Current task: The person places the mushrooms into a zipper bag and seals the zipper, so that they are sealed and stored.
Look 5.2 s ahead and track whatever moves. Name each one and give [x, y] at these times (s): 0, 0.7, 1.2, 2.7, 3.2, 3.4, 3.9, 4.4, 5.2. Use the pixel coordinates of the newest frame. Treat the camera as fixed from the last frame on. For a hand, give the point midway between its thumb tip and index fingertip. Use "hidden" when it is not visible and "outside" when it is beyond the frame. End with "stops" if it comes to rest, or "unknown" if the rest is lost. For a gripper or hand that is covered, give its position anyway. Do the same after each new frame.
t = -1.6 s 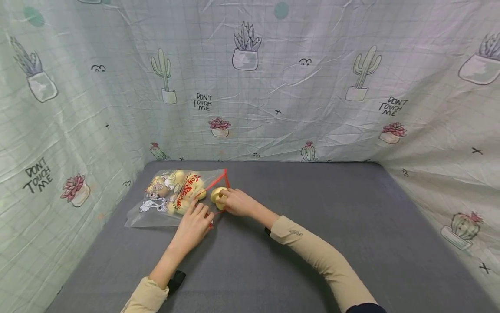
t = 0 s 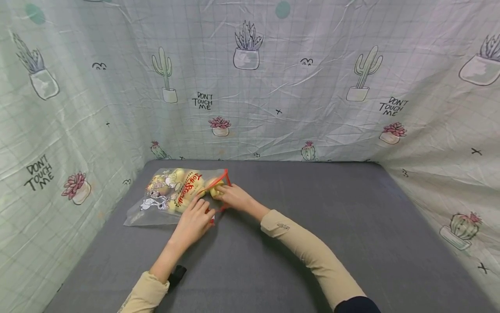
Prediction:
pale yellow mushroom: [216, 190] [215, 188] [211, 186] stops
left hand: [211, 220] [210, 212] [205, 209] [208, 216] [208, 217] stops

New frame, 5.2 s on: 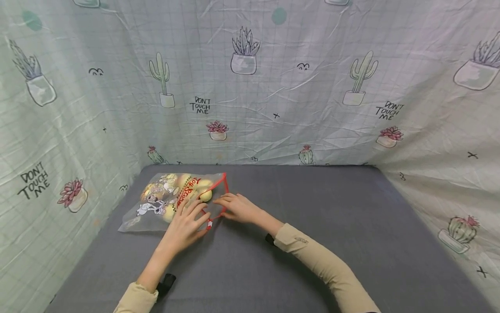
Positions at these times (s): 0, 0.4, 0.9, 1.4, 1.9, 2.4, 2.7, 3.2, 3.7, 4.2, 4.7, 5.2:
right hand: [216, 210] [218, 211] [215, 216] [208, 222] [206, 221] [205, 223] [204, 221] [204, 222] [204, 221] [207, 219] stops

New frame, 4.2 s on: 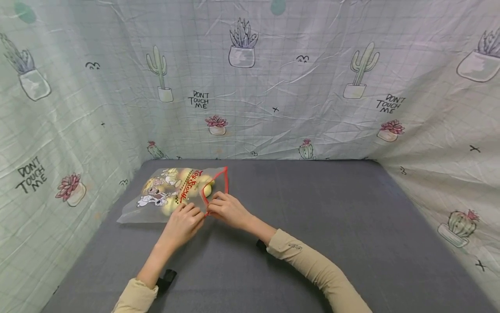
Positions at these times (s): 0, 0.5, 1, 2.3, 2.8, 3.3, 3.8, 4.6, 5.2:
right hand: [205, 214] [205, 216] [206, 214] [208, 214] [210, 212] [211, 210] [213, 207] [216, 202] [219, 196]

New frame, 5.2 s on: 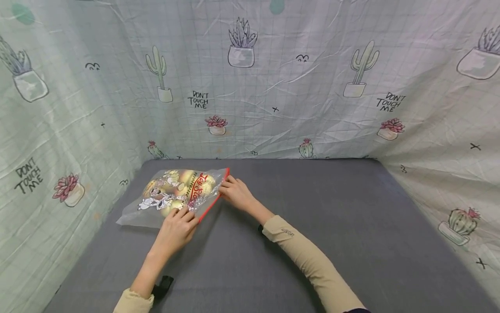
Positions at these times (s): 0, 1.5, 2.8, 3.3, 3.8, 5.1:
clear cartoon-printed zipper bag with red seal: [177, 197] [175, 200] [169, 200] [169, 200] [170, 200] [165, 205]
left hand: [194, 223] [191, 227] [179, 228] [180, 228] [183, 227] [175, 240]
right hand: [219, 196] [219, 191] [221, 190] [222, 188] [223, 184] [223, 183]

